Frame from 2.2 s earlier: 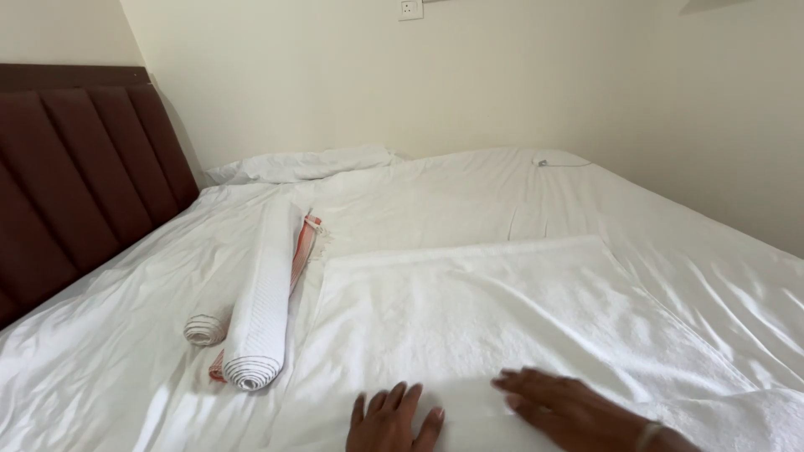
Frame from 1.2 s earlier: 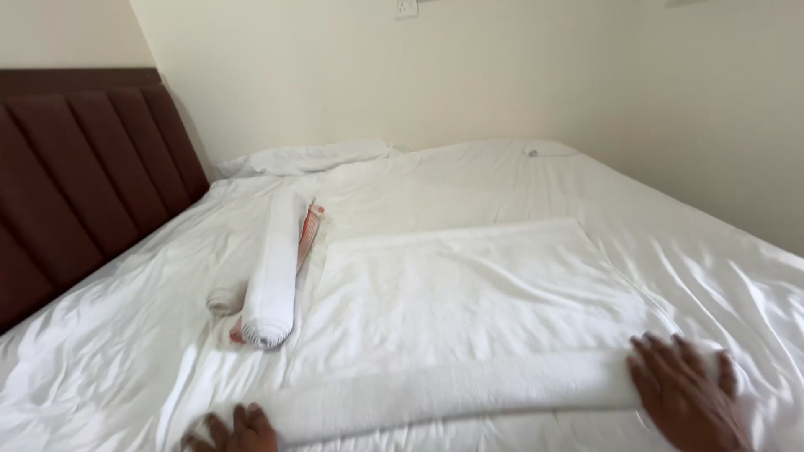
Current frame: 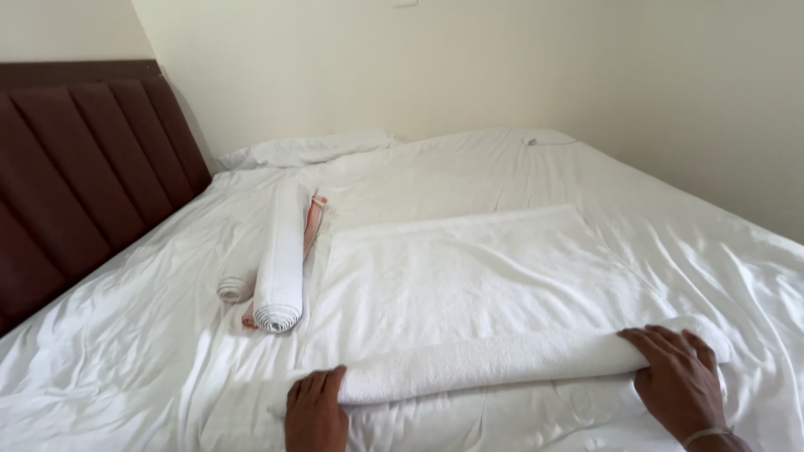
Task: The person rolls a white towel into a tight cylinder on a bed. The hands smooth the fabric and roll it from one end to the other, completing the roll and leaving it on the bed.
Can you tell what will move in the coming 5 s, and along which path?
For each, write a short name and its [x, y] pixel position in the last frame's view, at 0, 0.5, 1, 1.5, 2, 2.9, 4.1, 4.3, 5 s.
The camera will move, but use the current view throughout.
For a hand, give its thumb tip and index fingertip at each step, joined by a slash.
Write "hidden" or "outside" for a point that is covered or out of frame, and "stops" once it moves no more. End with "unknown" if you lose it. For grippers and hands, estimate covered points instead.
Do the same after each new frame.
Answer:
large plain white towel: [475, 320] [483, 341] [481, 342] [477, 324] [469, 318] [475, 318] [487, 331] [484, 341] [482, 334]
left hand: [333, 403]/[339, 367] [327, 431]/[336, 398] [333, 430]/[334, 399] [338, 373]/[330, 378] [313, 347]/[304, 346] [304, 400]/[328, 358] [343, 384]/[326, 368] [343, 384]/[326, 370] [394, 431]/[398, 378]
right hand: [646, 368]/[626, 331] [677, 387]/[653, 366] [657, 361]/[635, 355] [643, 337]/[623, 329] [639, 313]/[627, 311] [625, 354]/[583, 317] [677, 343]/[680, 328] [629, 358]/[626, 326] [603, 376]/[597, 339]

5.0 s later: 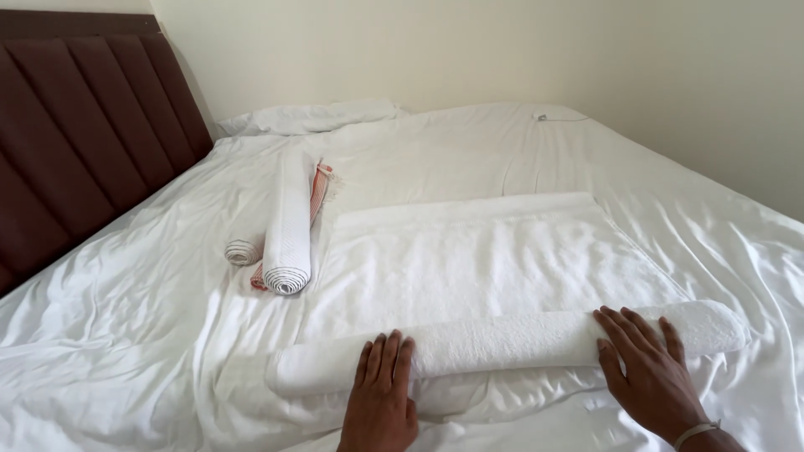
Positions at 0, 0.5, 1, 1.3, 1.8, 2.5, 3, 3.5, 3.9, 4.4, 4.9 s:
large plain white towel: [487, 304] [492, 303] [487, 300] [492, 310] [494, 320] [483, 305] [482, 299] [483, 301] [490, 296] [491, 297] [499, 299]
left hand: [400, 391]/[405, 342] [351, 384]/[364, 330] [336, 382]/[341, 346] [336, 387]/[344, 355] [343, 387]/[340, 381] [336, 336]/[329, 353] [387, 382]/[381, 339] [374, 382]/[375, 331] [373, 374]/[373, 327] [369, 379]/[369, 328] [344, 385]/[304, 333]
right hand: [603, 346]/[599, 311] [626, 362]/[603, 307] [631, 352]/[614, 322] [639, 361]/[620, 337] [651, 358]/[622, 336] [628, 316]/[608, 315] [612, 299]/[600, 301] [487, 372]/[457, 314] [666, 348]/[691, 292] [631, 347]/[612, 290] [642, 351]/[626, 296]

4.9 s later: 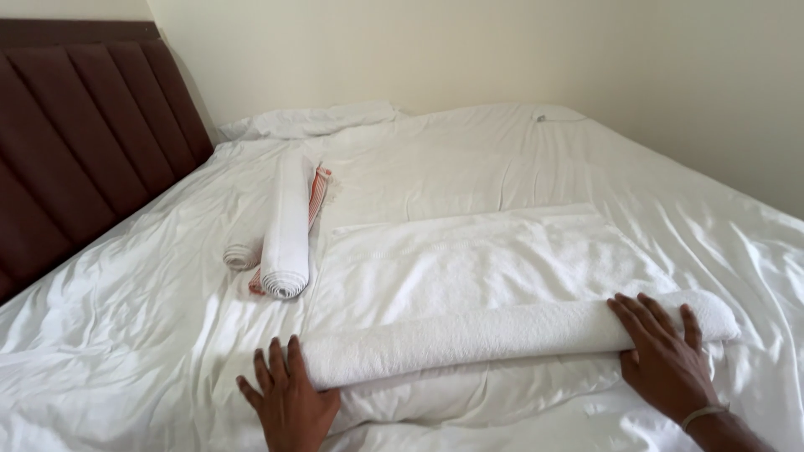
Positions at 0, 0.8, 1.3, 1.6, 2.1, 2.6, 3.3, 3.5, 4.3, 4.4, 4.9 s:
large plain white towel: [487, 304] [485, 318] [489, 328] [490, 329] [482, 312] [477, 311] stops
left hand: [330, 393]/[289, 340] [334, 385]/[340, 350] [332, 379]/[339, 372] [335, 372]/[340, 366] [355, 362]/[350, 341] [373, 341]/[360, 332] [373, 336]/[359, 329] [373, 339]/[359, 330] [343, 385]/[344, 330] [338, 380]/[339, 330] [316, 381]/[322, 333]
right hand: [629, 355]/[613, 300] [628, 353]/[613, 325] [663, 337]/[643, 326] [655, 336]/[635, 325] [629, 310]/[610, 304] [589, 296]/[585, 302] [600, 301]/[592, 293] [657, 300]/[672, 285] [626, 349]/[619, 298] [626, 349]/[619, 298] [623, 338]/[603, 296]

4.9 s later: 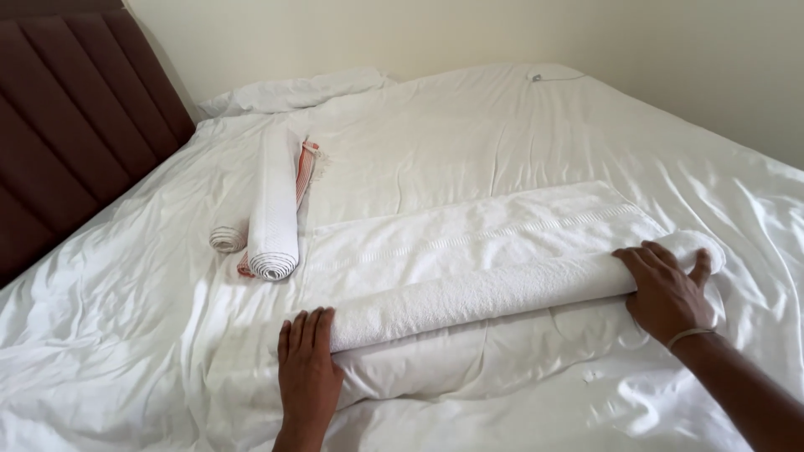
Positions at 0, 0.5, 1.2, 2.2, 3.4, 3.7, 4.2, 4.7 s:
large plain white towel: [484, 274] [488, 291] [489, 303] [497, 280] [494, 263] [487, 267] [487, 274] [489, 291]
left hand: [325, 357]/[327, 310] [326, 362]/[324, 324] [320, 370]/[315, 337] [330, 344]/[331, 307] [392, 326]/[377, 280] [368, 324]/[368, 280] [335, 338]/[338, 293] [312, 359]/[328, 315]
right hand: [638, 297]/[617, 255] [639, 309]/[620, 275] [650, 313]/[631, 290] [684, 279]/[659, 250] [531, 285]/[502, 241] [528, 303]/[507, 253] [627, 291]/[631, 247] [677, 312]/[647, 259]

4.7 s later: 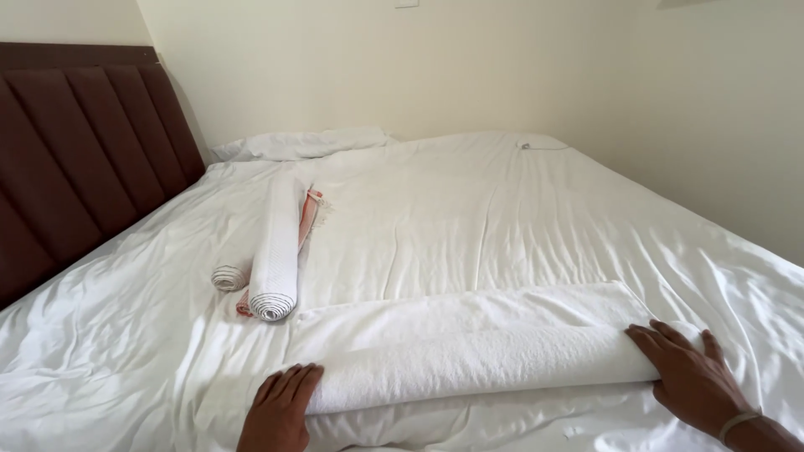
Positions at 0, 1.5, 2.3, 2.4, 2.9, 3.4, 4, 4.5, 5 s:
large plain white towel: [477, 349] [483, 366] [490, 375] [493, 358] [480, 354] [480, 356] [487, 360] [476, 357] [477, 354]
left hand: [296, 410]/[317, 365] [330, 336]/[303, 325] [333, 336]/[336, 323] [368, 359]/[364, 339] [386, 374]/[369, 340] [366, 420]/[358, 357] [352, 423]/[289, 366] [370, 421]/[376, 363] [369, 410]/[377, 357]
right hand: [656, 382]/[626, 327] [591, 305]/[607, 288] [595, 306]/[607, 288] [594, 300]/[603, 282] [467, 372]/[467, 330] [620, 389]/[621, 325] [660, 380]/[698, 328] [560, 394]/[535, 337] [570, 391]/[544, 333]

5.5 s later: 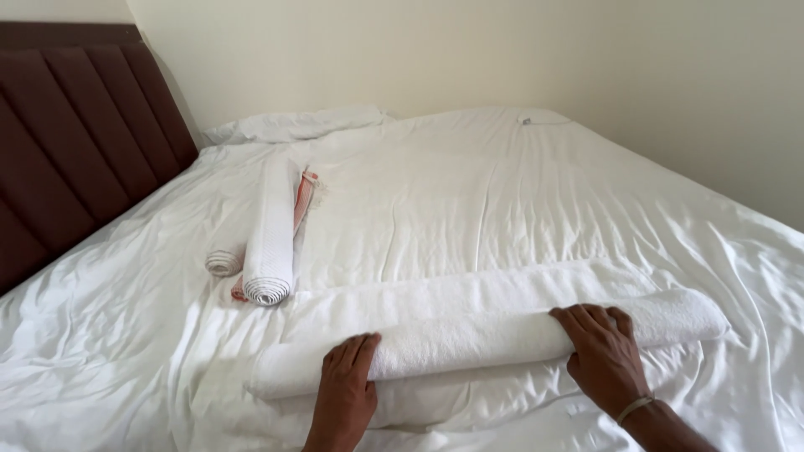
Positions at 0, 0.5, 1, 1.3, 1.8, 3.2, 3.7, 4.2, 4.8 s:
large plain white towel: [484, 331] [486, 349] [488, 351] [489, 350] [484, 332] [469, 315] [475, 325] [471, 330] [473, 322]
left hand: [362, 379]/[374, 332] [362, 380]/[369, 352] [365, 352]/[372, 351] [366, 348]/[373, 347] [359, 330]/[361, 315] [313, 360]/[282, 319] [259, 336]/[234, 349] [332, 372]/[326, 334] [426, 344]/[405, 307]
right hand: [580, 352]/[550, 310] [584, 347]/[560, 327] [587, 337]/[565, 323] [583, 336]/[560, 316] [574, 313]/[558, 298] [624, 318]/[633, 277] [636, 279]/[670, 269] [583, 321]/[580, 284] [478, 344]/[473, 299]

